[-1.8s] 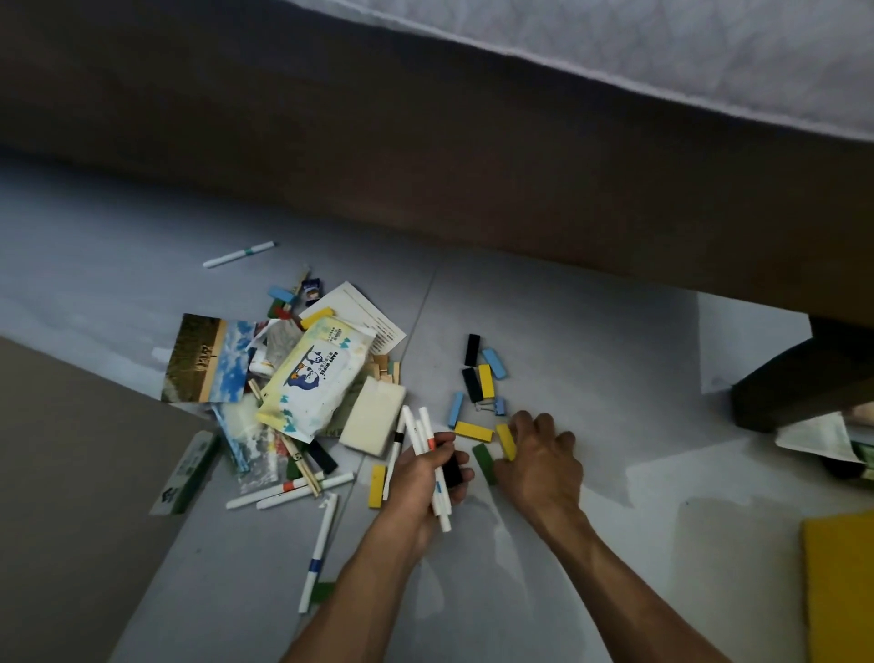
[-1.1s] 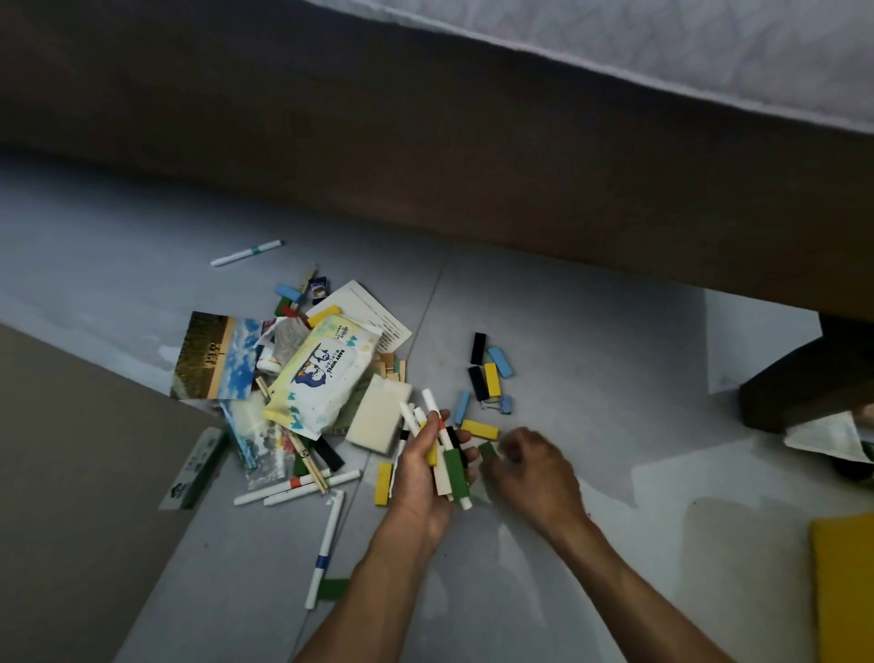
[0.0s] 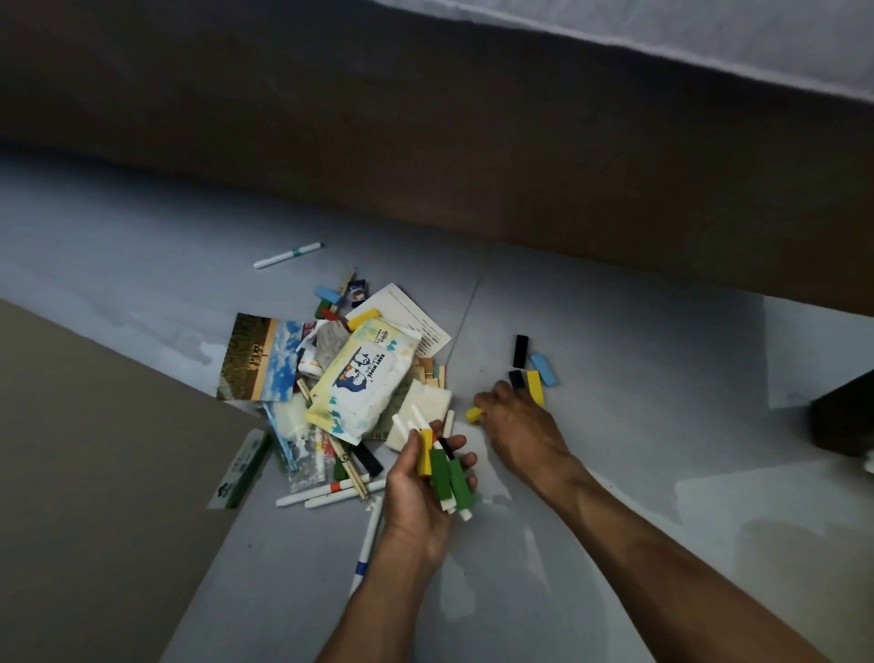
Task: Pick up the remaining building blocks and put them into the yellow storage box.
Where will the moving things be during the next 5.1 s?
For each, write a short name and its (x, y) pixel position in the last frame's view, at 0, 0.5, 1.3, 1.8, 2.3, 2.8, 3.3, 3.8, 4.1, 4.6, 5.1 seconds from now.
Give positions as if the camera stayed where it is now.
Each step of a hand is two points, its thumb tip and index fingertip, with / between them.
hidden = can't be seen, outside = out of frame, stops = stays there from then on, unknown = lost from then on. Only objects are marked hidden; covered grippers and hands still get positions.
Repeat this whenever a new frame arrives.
bunch of white markers and blocks: (440, 468) (451, 424) (458, 455) (467, 449) (450, 447) (483, 463) (522, 466) outside hidden hidden hidden
yellow block: (425, 451) (432, 444) (442, 434) (450, 429) (433, 427) (468, 442) (506, 442) hidden hidden hidden hidden
green block: (441, 473) (450, 465) (463, 453) (471, 441) (454, 441) (489, 456) (527, 460) outside hidden hidden hidden
yellow block: (475, 413) (476, 441) (444, 477) (454, 467) (438, 467) (472, 482) (509, 489) outside hidden hidden hidden
light blue block: hidden hidden (453, 459) (463, 449) (445, 448) (480, 461) (517, 465) outside hidden hidden hidden
black block: (520, 351) (520, 351) (520, 351) (520, 351) (514, 382) (522, 509) (578, 493) outside hidden hidden hidden
yellow block: (535, 387) (535, 387) (528, 377) hidden hidden hidden hidden outside hidden hidden hidden
light blue block: (544, 369) (544, 369) (533, 358) (531, 368) (511, 370) (522, 499) (579, 482) outside hidden hidden hidden
blue binder clip: (545, 497) (545, 497) (545, 497) (545, 497) (545, 497) (545, 497) (545, 497) (545, 497) (545, 497) (545, 497) (857, 589)
left hand: (421, 430)/(452, 425) (434, 409)/(483, 411) (445, 409)/(470, 412) (452, 404)/(474, 407) (436, 404)/(460, 408) (471, 415)/(492, 420) (509, 416)/(534, 425) outside outside (555, 447)/(569, 445) (749, 464)/(771, 455)
right hand: (490, 418)/(484, 405) (466, 452)/(460, 417) (509, 381)/(546, 357) (540, 376)/(536, 358) (524, 393)/(521, 371) (538, 516)/(532, 482) (577, 497)/(576, 477) outside outside (579, 535)/(574, 478) (861, 585)/outside

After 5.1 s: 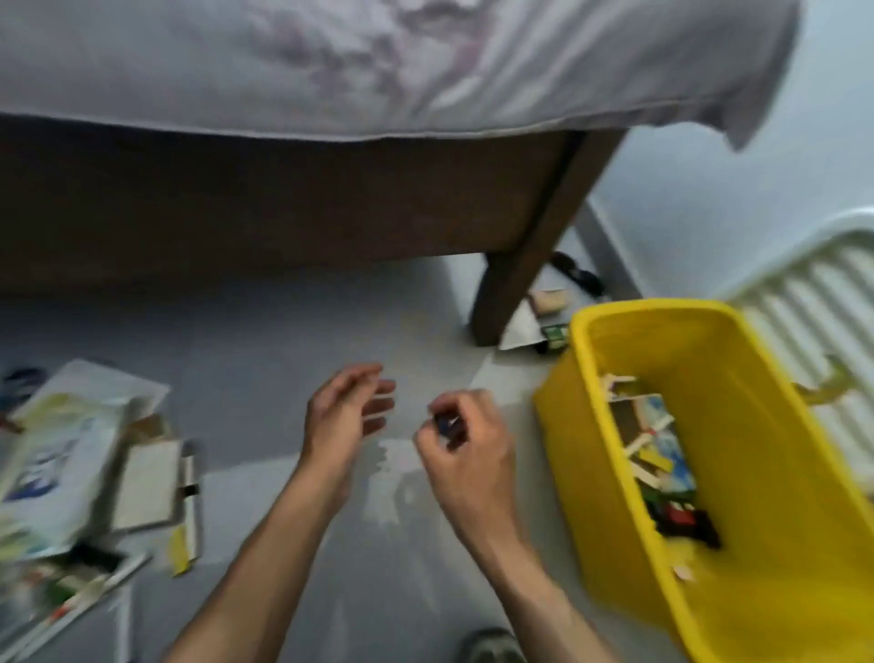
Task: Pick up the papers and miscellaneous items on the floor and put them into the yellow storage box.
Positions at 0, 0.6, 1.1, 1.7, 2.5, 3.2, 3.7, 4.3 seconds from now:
white marker with blue band: (124, 626) (124, 626) (96, 649) (64, 660) outside (28, 657) (93, 619) (85, 636)
white marker with red band: (13, 644) (13, 644) (13, 644) hidden hidden (42, 640) (108, 605) (112, 626)
white marker with green band: (62, 617) (62, 617) (62, 617) (80, 617) (28, 656) hidden hidden hidden
green block: outside outside outside outside outside (140, 623) (54, 586) (67, 611)
light blue block: hidden hidden outside outside outside (104, 632) (85, 585) (99, 603)
left hand: (370, 382)/(383, 370) (295, 415)/(301, 393) (115, 662)/outside (63, 631)/(14, 600) (44, 657)/(56, 647) (15, 593)/(40, 588) (79, 563)/(95, 542) (47, 587)/(100, 564)
right hand: (429, 424)/(430, 411) (290, 482)/(286, 461) (178, 603)/(165, 595) outside/(176, 662) outside (127, 632)/(134, 619) (128, 520)/(121, 521) (145, 553)/(188, 521)

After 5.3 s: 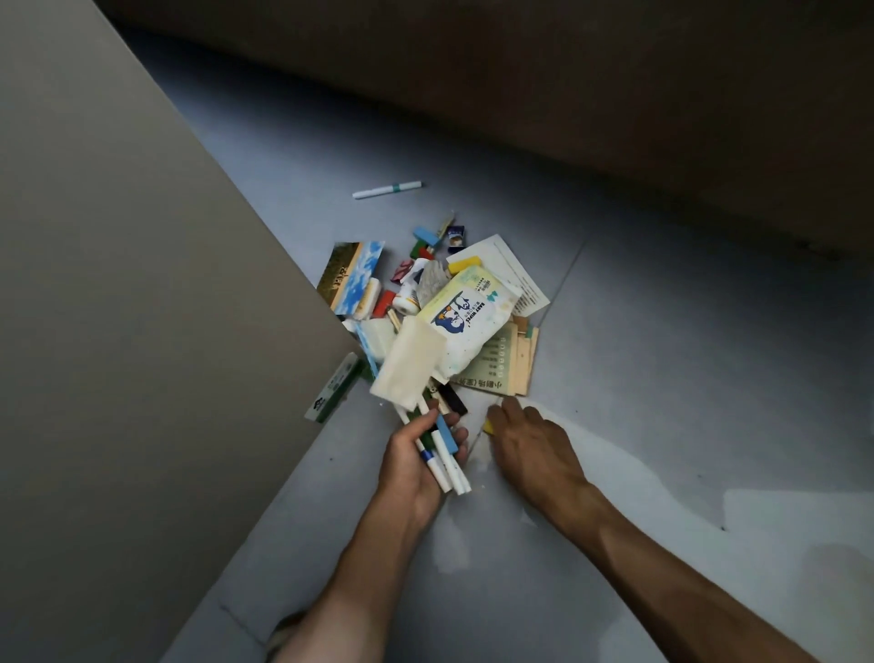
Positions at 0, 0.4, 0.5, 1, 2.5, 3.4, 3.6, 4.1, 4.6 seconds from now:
white marker with blue band: (425, 452) (440, 458) (418, 460) (367, 461) hidden hidden hidden hidden hidden
white marker with red band: (444, 455) (456, 462) (433, 465) (383, 464) hidden hidden hidden hidden hidden
green block: (425, 433) (431, 419) (406, 427) (349, 422) outside hidden hidden hidden hidden
light blue block: (445, 433) (422, 435) (415, 436) (385, 438) outside hidden hidden hidden hidden
white marker with black band: (485, 453) (467, 472) (446, 477) (395, 473) hidden hidden hidden hidden hidden
yellow block: (489, 425) (453, 444) (428, 453) (372, 444) hidden hidden hidden hidden hidden
wet wipes pack: (464, 317) (464, 317) (464, 317) (464, 317) hidden outside hidden hidden hidden
clear plastic bag with blue strip: (376, 342) (380, 347) (381, 349) (386, 355) outside hidden hidden hidden hidden
left hand: (443, 415)/(453, 414) (459, 415)/(462, 407) (441, 425)/(440, 413) (392, 410)/(382, 404) unknown
right hand: (500, 437)/(493, 416) (467, 413)/(454, 397) (460, 393)/(447, 365) (426, 384)/(424, 358) unknown

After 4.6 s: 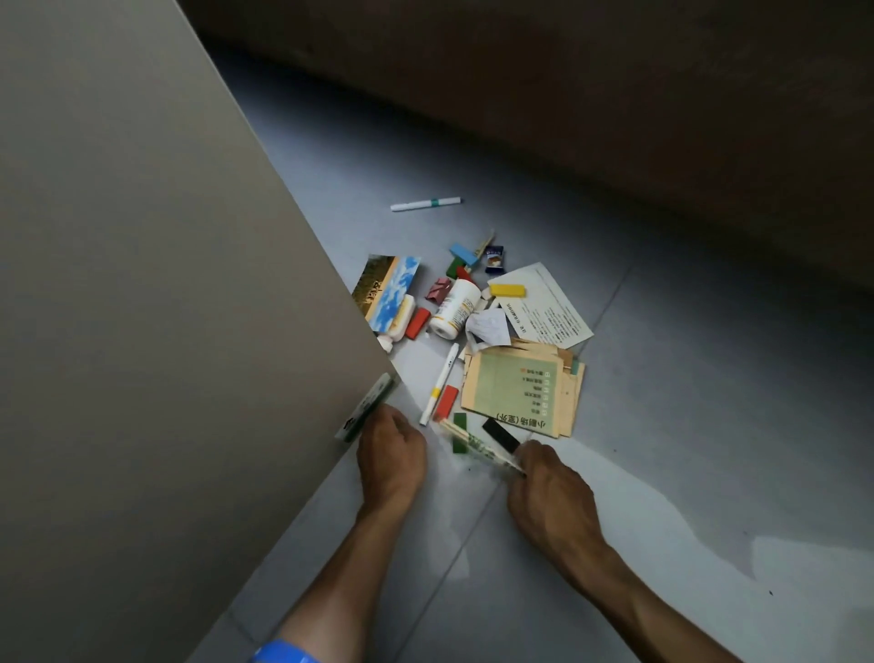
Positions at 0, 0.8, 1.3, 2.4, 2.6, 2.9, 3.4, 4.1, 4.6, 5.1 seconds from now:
wrapped chopsticks: (481, 446) (542, 376) (551, 385) (464, 443) (486, 440) (445, 423) (445, 435) outside hidden hidden
black block: (501, 436) (543, 430) hidden hidden hidden hidden hidden hidden hidden hidden
green block: (459, 432) (459, 432) (459, 432) (483, 451) (497, 417) (455, 381) (457, 401) outside hidden hidden
red block: (445, 402) (477, 419) hidden (533, 424) (508, 424) (471, 411) (474, 432) outside hidden hidden
white marker with yellow band: (438, 384) (440, 407) (517, 385) (485, 381) (479, 380) (434, 364) (438, 379) outside hidden hidden
stack of green and tan papers: (522, 388) (522, 388) (522, 388) (522, 388) (522, 388) (522, 388) (530, 419) outside hidden hidden
crumpled white paper: (488, 328) (488, 328) (488, 328) (488, 328) (488, 328) (488, 328) (512, 375) outside hidden hidden
left hand: (406, 418)/(408, 421) (473, 407)/(477, 404) (551, 394)/(562, 394) (489, 432)/(497, 435) (502, 402)/(520, 415) (479, 370)/(474, 393) (485, 392)/(478, 414) outside unknown
right hand: (517, 462)/(516, 454) (537, 415)/(531, 428) (545, 417)/(538, 393) (525, 428)/(532, 418) (498, 418)/(504, 420) (487, 359)/(491, 314) (520, 418)/(507, 369) outside unknown

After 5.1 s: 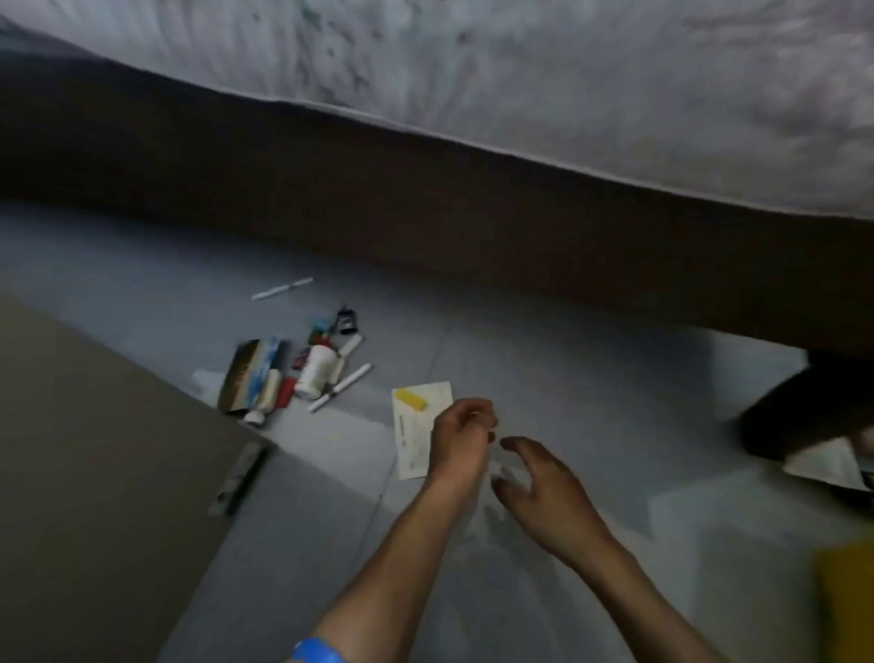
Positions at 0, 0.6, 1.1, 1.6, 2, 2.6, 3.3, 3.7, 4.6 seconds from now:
white marker with teal band: (281, 288) (281, 288) (296, 283) (325, 300) (370, 342) (404, 394) (404, 394) (404, 394) (418, 404)
white pill bottle: (315, 372) (315, 372) (315, 372) (315, 372) (370, 450) (407, 564) stops
small bottle with yellow label: (265, 395) (265, 395) (265, 395) (265, 395) (265, 395) (270, 423) (318, 466) stops
landscape postcard: (253, 375) (253, 375) (253, 375) (253, 375) (253, 375) (294, 374) (373, 428) (391, 434) (391, 434)
dark blue candy packet: (347, 321) (347, 321) (347, 321) (347, 321) (347, 321) (347, 321) (347, 321) (373, 346) (460, 428)
light blue block: (324, 320) (324, 320) (324, 320) (324, 320) (374, 373) (444, 432) stops
green block: (319, 333) (319, 333) (319, 333) (319, 333) (319, 333) (319, 333) (412, 424) (408, 434) hidden
red block: (331, 338) (331, 338) (331, 338) (331, 338) (331, 338) (331, 338) (404, 451) (410, 456) (434, 465)
wrapped chopsticks: (343, 313) (343, 313) (343, 313) (343, 313) (343, 313) (343, 313) (404, 433) (400, 428) (410, 451)
white block: (351, 344) (351, 344) (351, 344) (351, 344) (385, 357) (400, 364) (400, 364) hidden hidden
white block: (336, 370) (336, 370) (336, 370) (336, 370) (394, 411) (394, 412) hidden hidden hidden
left hand: (491, 417)/(501, 410) (339, 330)/(311, 299) (332, 295)/(303, 268) (323, 308)/(316, 307) (388, 367)/(379, 347) (336, 373)/(309, 362) (410, 441)/(390, 420) (421, 453)/(392, 423) (422, 424)/(431, 427)
right hand: (491, 475)/(490, 433) (383, 433)/(392, 381) (381, 435)/(391, 388) (377, 435)/(390, 390) (393, 423)/(398, 368) (392, 429)/(398, 371) (422, 404)/(418, 368) (425, 394)/(414, 358) (454, 435)/(444, 413)

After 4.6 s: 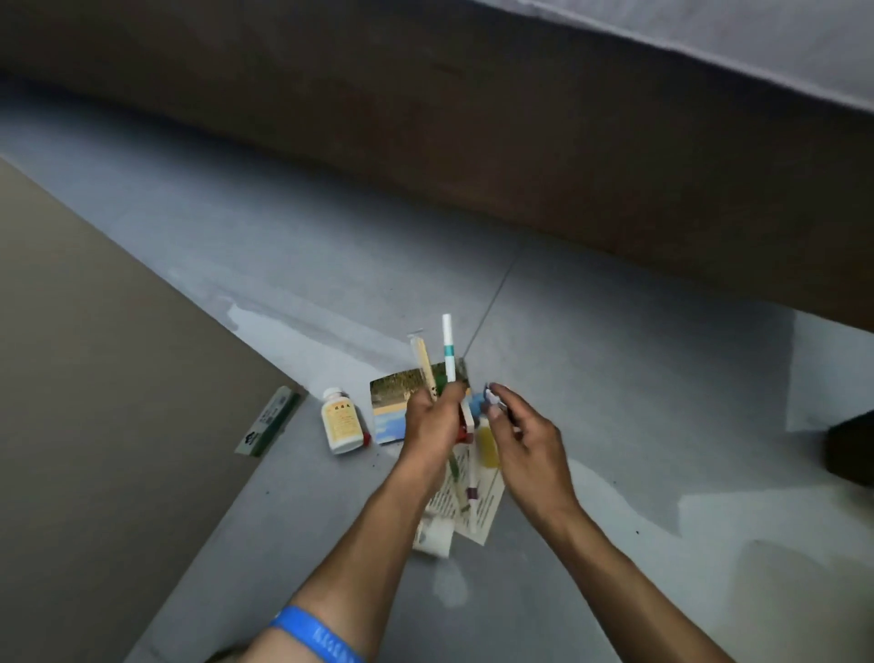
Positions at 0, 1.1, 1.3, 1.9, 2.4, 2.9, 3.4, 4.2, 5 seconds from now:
white printed card: (468, 496) (468, 496) (468, 496) (468, 496) (468, 496) (468, 496) (468, 496) (468, 471) (467, 443)
yellow block: (488, 446) (491, 446) (492, 444) (479, 416) outside hidden hidden hidden hidden
white marker with teal band: (451, 369) (420, 383) (423, 379) (428, 378) outside hidden hidden hidden hidden
white marker with purple band: (472, 485) (472, 485) (478, 453) (484, 413) outside hidden hidden hidden hidden
landscape postcard: (414, 401) (414, 401) (414, 401) (414, 401) (414, 401) (414, 401) (414, 401) (429, 394) (451, 469)
dark blue candy packet: (494, 399) (432, 435) (432, 436) (423, 449) outside hidden hidden hidden hidden
light blue block: (477, 405) (477, 405) (477, 405) (464, 408) outside hidden hidden hidden hidden
green block: hidden (409, 406) (407, 404) (408, 406) outside hidden hidden hidden hidden
red block: (463, 435) (417, 455) (416, 452) hidden hidden hidden hidden hidden hidden
wrapped chopsticks: (438, 417) (417, 453) (415, 449) (406, 450) outside hidden hidden hidden hidden
left hand: (454, 391)/(463, 394) (447, 407)/(442, 414) (440, 415)/(438, 408) (442, 399)/(435, 417) outside outside (440, 425)/(445, 415) (410, 393)/(399, 363) (362, 400)/(327, 393)
right hand: (490, 406)/(481, 382) (478, 451)/(491, 438) (475, 461)/(488, 435) (490, 412)/(493, 402) outside outside (490, 502)/(505, 464) (491, 462)/(512, 454) (484, 445)/(479, 442)

